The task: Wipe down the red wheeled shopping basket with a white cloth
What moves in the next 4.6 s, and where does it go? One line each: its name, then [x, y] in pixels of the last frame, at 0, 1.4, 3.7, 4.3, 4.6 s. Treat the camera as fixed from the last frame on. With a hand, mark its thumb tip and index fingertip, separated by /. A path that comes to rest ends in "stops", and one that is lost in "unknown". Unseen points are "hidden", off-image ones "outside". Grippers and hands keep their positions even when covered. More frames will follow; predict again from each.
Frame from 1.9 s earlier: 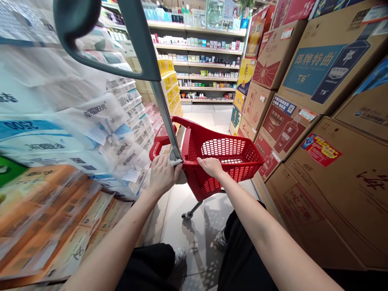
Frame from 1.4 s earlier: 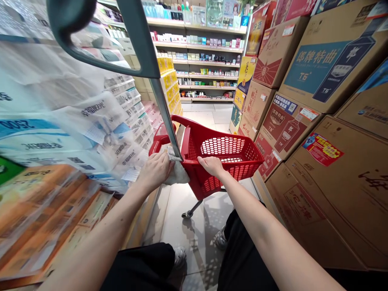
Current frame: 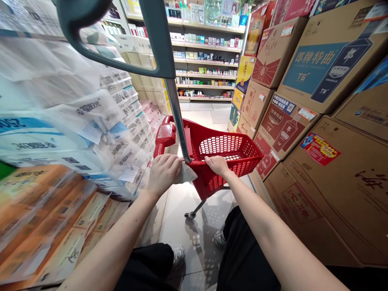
red wheeled shopping basket: [213, 157] [215, 156] [214, 163] [209, 166] [208, 165]
white cloth: [185, 172] [184, 172] [176, 181] [169, 180] [169, 180]
left hand: [180, 165]/[183, 162] [181, 159]/[179, 165] [165, 155]/[170, 147] unknown
right hand: [206, 157]/[210, 167] [212, 156]/[215, 166] [179, 166]/[205, 140] [176, 164]/[191, 146] [176, 164]/[193, 144]

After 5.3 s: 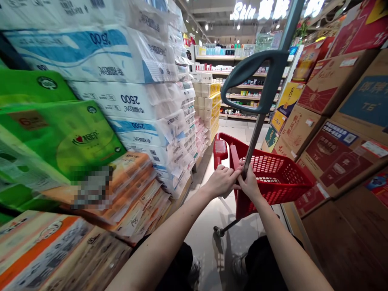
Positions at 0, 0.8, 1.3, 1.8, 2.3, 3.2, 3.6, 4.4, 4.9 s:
red wheeled shopping basket: [259, 175] [261, 168] [260, 168] [260, 164] [259, 165] [249, 160] [246, 157] [248, 158] [248, 159]
white cloth: [229, 188] [223, 183] [231, 177] [236, 190] [226, 178] [232, 177] [225, 168] [226, 163] [231, 166]
left hand: [242, 187]/[240, 173] [236, 169]/[227, 175] [236, 175]/[237, 174] [254, 176]/[246, 178] [232, 165]/[233, 170] [236, 168]/[241, 167] [232, 158]/[233, 158] [231, 152]/[230, 149] [239, 158]/[237, 160]
right hand: [237, 172]/[239, 166] [242, 166]/[244, 174] [244, 164]/[246, 173] [252, 163]/[255, 173] [247, 164]/[248, 174] [254, 164]/[255, 173] [251, 161]/[251, 171] [252, 163]/[253, 174] [258, 164]/[259, 175]

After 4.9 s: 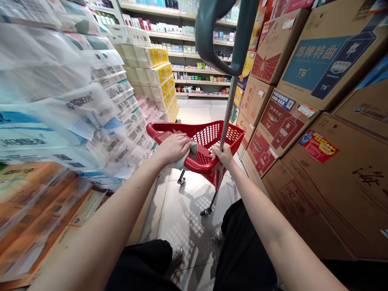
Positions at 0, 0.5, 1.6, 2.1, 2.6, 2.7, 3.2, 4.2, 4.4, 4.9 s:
white cloth: [184, 155] [189, 156] [186, 157] [181, 155] [168, 156] [168, 157] [174, 161] [186, 162] [189, 159] [195, 154]
left hand: [191, 144]/[191, 146] [196, 147]/[197, 149] [190, 149]/[192, 148] [185, 145]/[188, 147] [174, 142]/[178, 139] [175, 144]/[180, 140] [189, 142]/[187, 146] [196, 141]/[194, 148] [199, 139]/[198, 146] [203, 137]/[202, 142]
right hand: [212, 147]/[215, 159] [218, 144]/[220, 156] [217, 143]/[222, 155] [218, 144]/[221, 155] [220, 143]/[224, 155] [220, 143]/[224, 155] [224, 144]/[229, 154] [224, 148]/[235, 139] [227, 145]/[238, 136] [226, 139]/[229, 132]

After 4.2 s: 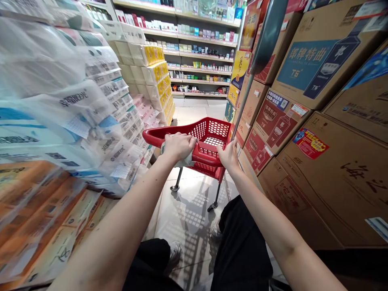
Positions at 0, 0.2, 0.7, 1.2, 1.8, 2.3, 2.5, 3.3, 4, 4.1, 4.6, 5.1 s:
white cloth: [184, 159] [186, 157] [193, 152] [197, 153] [193, 153] [190, 156] [194, 158] [199, 156] [200, 151] [199, 152] [190, 161] [192, 153]
left hand: [193, 139]/[191, 146] [197, 137]/[195, 143] [201, 135]/[199, 140] [204, 136]/[204, 140] [199, 135]/[196, 136] [199, 136]/[198, 138] [204, 141]/[205, 139] [212, 149]/[210, 141] [209, 161]/[209, 144] [206, 164]/[207, 147] [198, 159]/[185, 155] [188, 145]/[188, 141]
right hand: [220, 145]/[231, 137] [223, 143]/[234, 134] [223, 137]/[225, 130] [215, 142]/[216, 146] [213, 136]/[217, 144] [210, 136]/[219, 146] [211, 137]/[219, 146] [212, 136]/[221, 147] [220, 133]/[224, 141] stops

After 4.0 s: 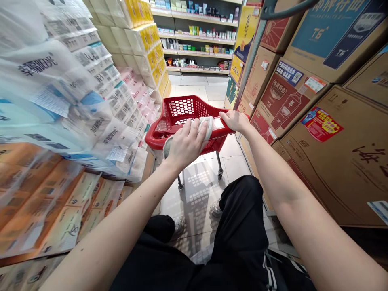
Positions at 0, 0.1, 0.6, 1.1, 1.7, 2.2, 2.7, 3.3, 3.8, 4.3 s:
red wheeled shopping basket: [192, 124] [192, 124] [194, 124] [196, 124] [194, 124] [194, 123] [195, 122] [196, 122] [197, 122] [199, 121]
white cloth: [197, 132] [196, 133] [187, 143] [188, 134] [190, 144] [192, 141] [181, 150] [171, 154] [184, 145] [194, 152]
left hand: [208, 143]/[208, 124] [204, 147]/[205, 127] [195, 141]/[181, 136] [183, 125]/[183, 121] [199, 137]/[188, 134] [194, 141]/[194, 131] [188, 131]/[186, 134] [196, 135]/[186, 134] [195, 136]/[187, 129] [205, 138]/[194, 133]
right hand: [221, 111]/[225, 122] [220, 111]/[225, 122] [221, 111]/[225, 122] [222, 112]/[227, 122] [207, 110]/[214, 119] [208, 111]/[214, 121] [205, 110]/[211, 120] [207, 109]/[211, 119] [210, 110]/[214, 119] [213, 110]/[217, 118]

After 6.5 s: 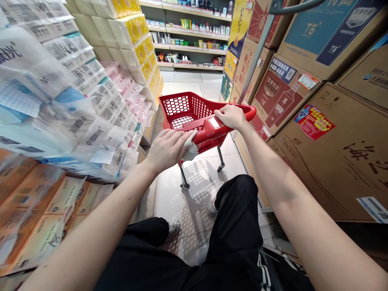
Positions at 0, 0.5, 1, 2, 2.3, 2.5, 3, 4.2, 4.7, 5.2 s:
red wheeled shopping basket: [193, 121] [191, 121] [193, 122] [192, 124] [192, 125] [189, 127] [185, 127] [179, 130] stops
white cloth: [189, 149] [179, 156] [190, 155] [202, 155] [209, 155] [212, 155] [200, 161] [204, 152] [190, 150] [194, 134]
left hand: [190, 146]/[194, 133] [185, 131]/[182, 140] [194, 132]/[187, 145] [210, 132]/[205, 142] [213, 140]/[208, 148] [213, 157]/[219, 143] [203, 142]/[204, 149] [203, 152]/[207, 142] [186, 140]/[188, 143] [191, 122]/[190, 130]
right hand: [217, 111]/[220, 119] [215, 110]/[218, 119] [220, 112]/[223, 120] [218, 110]/[222, 115] [220, 110]/[224, 117] [223, 112]/[225, 117] [221, 111]/[222, 116] [215, 115]/[219, 112] stops

